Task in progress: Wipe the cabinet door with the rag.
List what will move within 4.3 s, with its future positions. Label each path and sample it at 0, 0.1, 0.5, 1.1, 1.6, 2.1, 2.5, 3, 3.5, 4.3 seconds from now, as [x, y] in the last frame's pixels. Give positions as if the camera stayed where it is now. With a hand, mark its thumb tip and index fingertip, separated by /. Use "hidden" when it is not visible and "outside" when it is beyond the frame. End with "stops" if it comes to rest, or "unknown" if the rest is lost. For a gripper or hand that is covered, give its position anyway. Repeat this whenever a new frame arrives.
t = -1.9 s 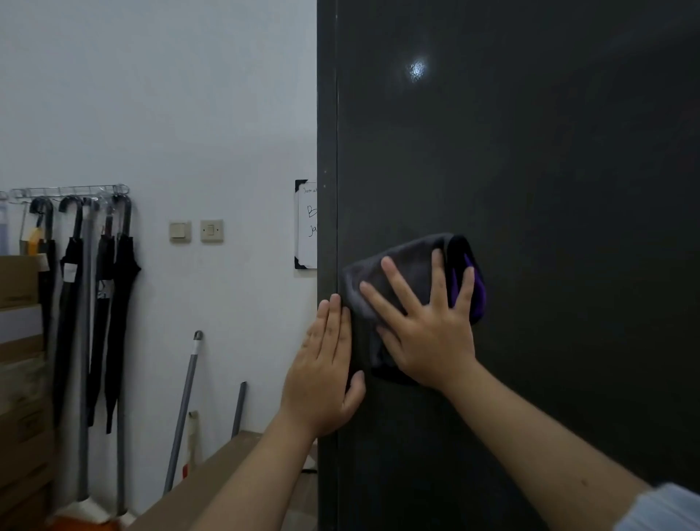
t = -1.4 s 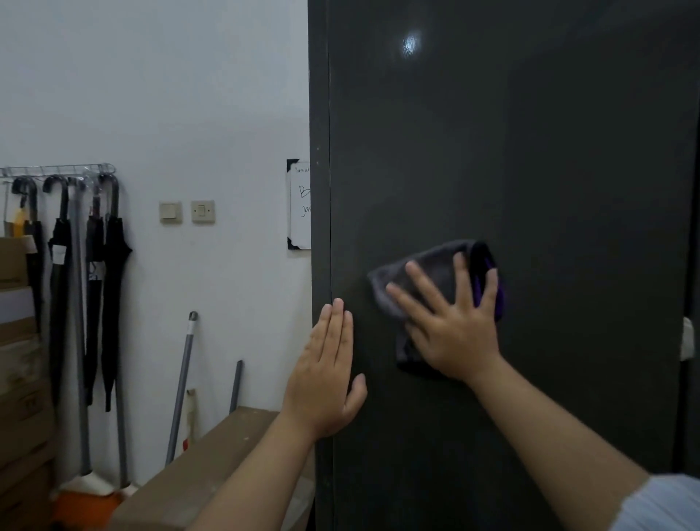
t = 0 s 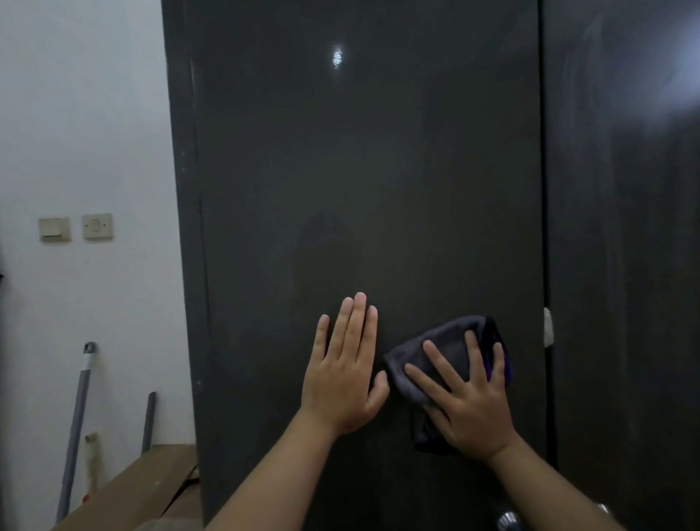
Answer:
gray and purple rag: [452, 378] [461, 357] [521, 263] [526, 262] [500, 331] [478, 425] [443, 506] [430, 488] [372, 508] [323, 422]
left hand: [379, 370]/[363, 308] [385, 363]/[369, 303] [399, 345]/[380, 287] [396, 342]/[380, 286] [394, 353]/[377, 297] [392, 428]/[371, 370] [376, 470]/[363, 411] [346, 503]/[332, 443] [290, 520]/[270, 457] [268, 518]/[244, 461]
right hand: [419, 391]/[408, 355] [429, 369]/[417, 332] [483, 264]/[492, 228] [486, 264]/[490, 224] [463, 330]/[462, 294] [439, 423]/[445, 381] [406, 505]/[410, 463] [394, 486]/[395, 441] [337, 516]/[328, 477] [280, 435]/[271, 393]

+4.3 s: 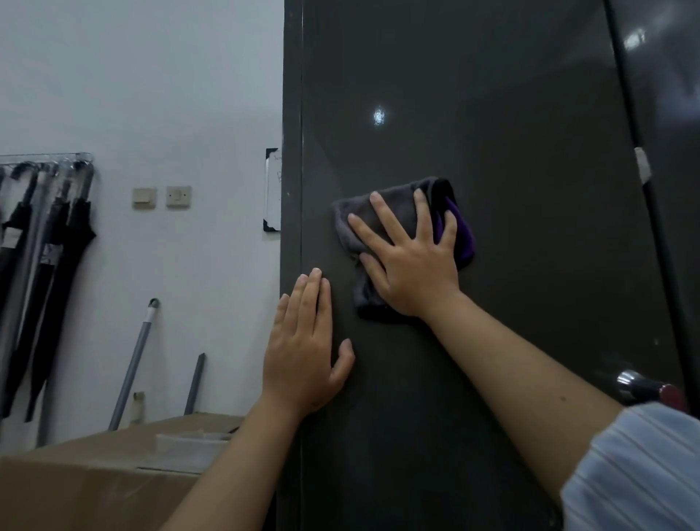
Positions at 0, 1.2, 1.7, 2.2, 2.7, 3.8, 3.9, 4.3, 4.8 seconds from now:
gray and purple rag: [405, 243] [386, 400] [493, 314] [551, 362] [636, 300] [681, 312] [688, 342] [691, 372] [689, 373]
left hand: [346, 338]/[321, 287] [336, 394]/[316, 335] [405, 406]/[385, 345] [503, 391]/[469, 328] [568, 395]/[532, 332] [570, 395]/[534, 333] [568, 403]/[534, 338] [578, 425]/[544, 357] [601, 473]/[555, 398]
right hand: [360, 253]/[354, 214] [331, 415]/[328, 367] [450, 317]/[445, 278] [503, 363]/[499, 317] [606, 297]/[596, 251] [639, 305]/[627, 264] [648, 349]/[627, 310] [673, 392]/[629, 353] [668, 390]/[631, 352]

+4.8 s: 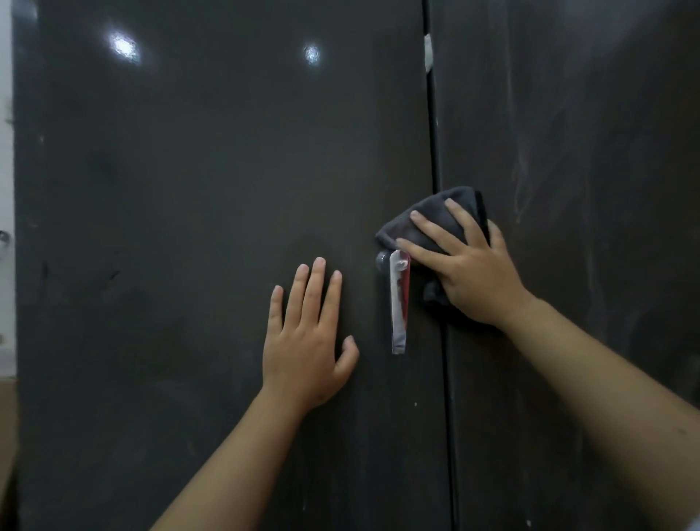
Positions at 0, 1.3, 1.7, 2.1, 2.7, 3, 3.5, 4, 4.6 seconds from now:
gray and purple rag: [442, 250] [328, 404] [321, 360] [282, 449] [250, 379] [233, 457] [191, 431] [150, 311] [122, 356]
left hand: [347, 335]/[330, 279] [245, 423]/[232, 357] [213, 437]/[207, 366] [208, 446]/[196, 370] [140, 438]/[119, 363] [137, 465]/[121, 375] [76, 455]/[67, 378] [65, 445]/[63, 370] [41, 459]/[9, 377]
right hand: [429, 268]/[398, 234] [292, 409]/[289, 365] [288, 358]/[285, 320] [254, 461]/[230, 428] [215, 386]/[201, 349] [202, 476]/[175, 448] [159, 442]/[140, 413] [113, 326]/[102, 289] [79, 383]/[60, 336]

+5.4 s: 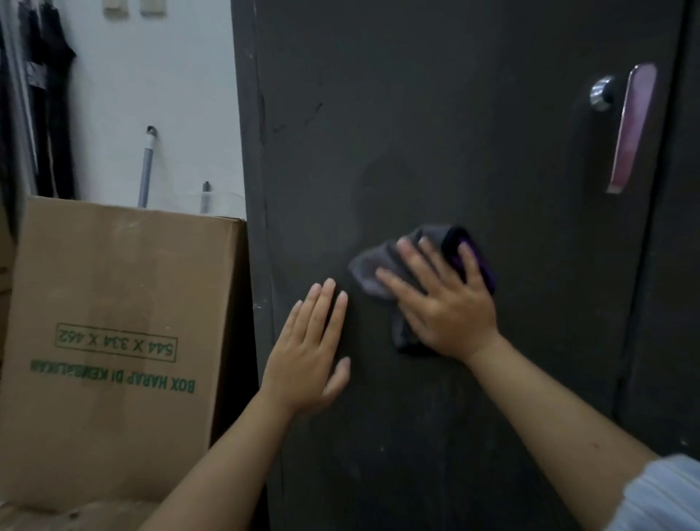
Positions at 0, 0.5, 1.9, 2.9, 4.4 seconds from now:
gray and purple rag: [427, 284] [479, 357] [587, 278] [586, 279] [450, 452]
left hand: [346, 356]/[338, 293] [406, 351]/[396, 291] [495, 347]/[482, 287] [481, 346]/[474, 287] [370, 453]/[360, 393]
right hand: [403, 289]/[383, 259] [454, 365]/[437, 335] [571, 275]/[562, 240] [549, 277]/[559, 235] [440, 452]/[416, 425]

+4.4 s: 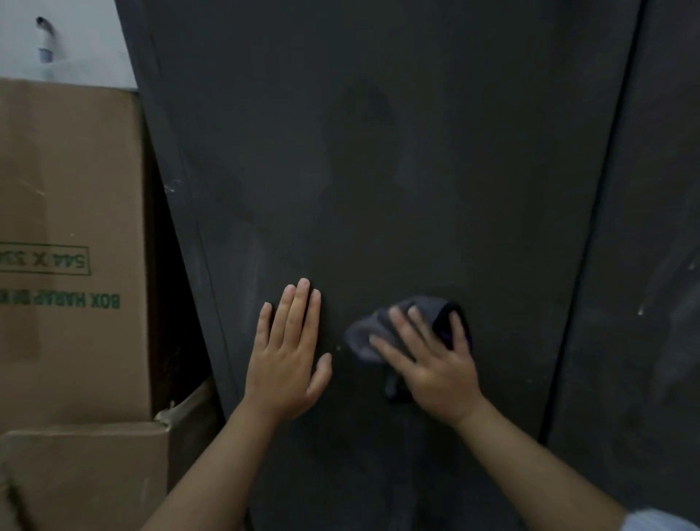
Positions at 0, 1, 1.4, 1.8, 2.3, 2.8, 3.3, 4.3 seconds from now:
gray and purple rag: [411, 343] [347, 253] [311, 279] [281, 257] [252, 147] [281, 329] [324, 367] [310, 379]
left hand: [325, 350]/[311, 290] [272, 336]/[242, 282] [248, 339]/[221, 290] [234, 343]/[212, 291] [231, 358]/[216, 303] [231, 375]/[203, 314] [264, 396]/[239, 341] [256, 452]/[239, 400]
right hand: [401, 344]/[375, 321] [318, 258]/[306, 223] [294, 286]/[264, 261] [258, 275]/[235, 238] [216, 160]/[196, 111] [261, 343]/[231, 316] [308, 370]/[284, 349] [294, 383]/[275, 362]

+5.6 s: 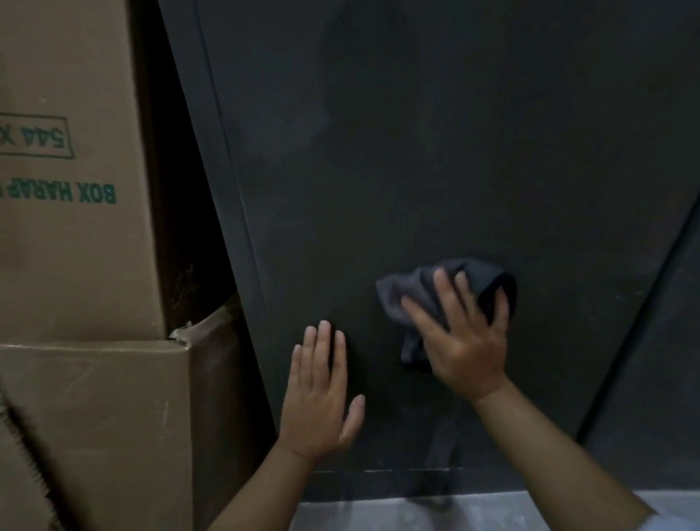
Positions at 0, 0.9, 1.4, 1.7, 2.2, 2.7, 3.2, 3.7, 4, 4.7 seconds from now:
gray and purple rag: [448, 308] [529, 380] [621, 268] [587, 374] [684, 169] [581, 401] [538, 390] [510, 446] [493, 455] [566, 411]
left hand: [359, 391]/[337, 325] [465, 362]/[468, 298] [482, 361]/[477, 294] [510, 360]/[503, 291] [515, 359]/[508, 294] [491, 375]/[476, 309] [423, 434]/[416, 368] [401, 455]/[396, 392] [405, 467]/[400, 404] [429, 474]/[424, 409]
right hand: [425, 317]/[406, 290] [509, 386]/[494, 356] [604, 272]/[605, 235] [570, 373]/[561, 345] [658, 167]/[681, 114] [566, 410]/[557, 369] [516, 384]/[522, 356] [495, 430]/[516, 414] [488, 449]/[512, 431] [565, 404]/[579, 381]

